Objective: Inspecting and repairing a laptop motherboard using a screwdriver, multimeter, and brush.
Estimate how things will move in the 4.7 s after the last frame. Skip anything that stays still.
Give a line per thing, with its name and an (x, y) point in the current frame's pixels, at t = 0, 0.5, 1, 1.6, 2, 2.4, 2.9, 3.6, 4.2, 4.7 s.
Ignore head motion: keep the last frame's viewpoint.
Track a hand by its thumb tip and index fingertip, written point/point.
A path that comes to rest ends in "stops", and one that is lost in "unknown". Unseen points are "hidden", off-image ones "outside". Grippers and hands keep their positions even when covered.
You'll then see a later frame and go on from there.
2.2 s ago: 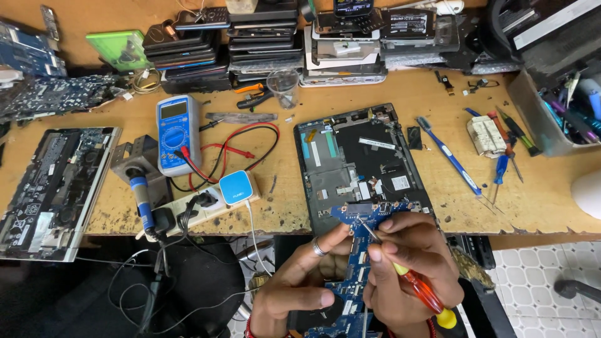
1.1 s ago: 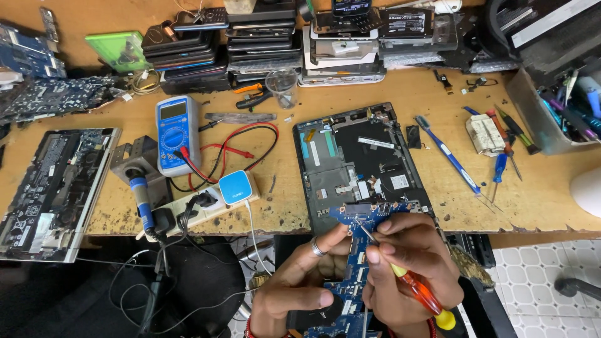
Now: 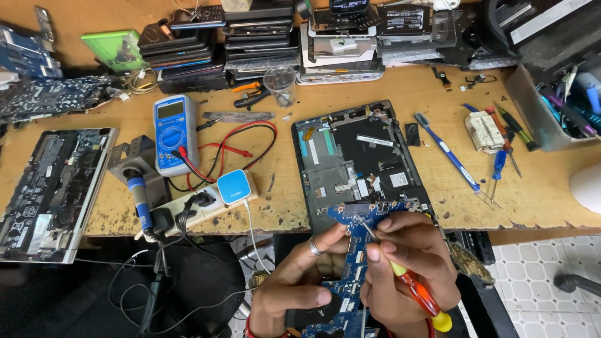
red and yellow screwdriver: (405, 276) (397, 286) (401, 285) (399, 282) (402, 282) (403, 280) (401, 278) stops
right hand: (368, 244)/(386, 244) (358, 247)/(375, 251) (361, 248)/(381, 251) (361, 248)/(378, 246) (362, 248)/(378, 247) (369, 244)/(389, 245) (362, 243)/(383, 246) stops

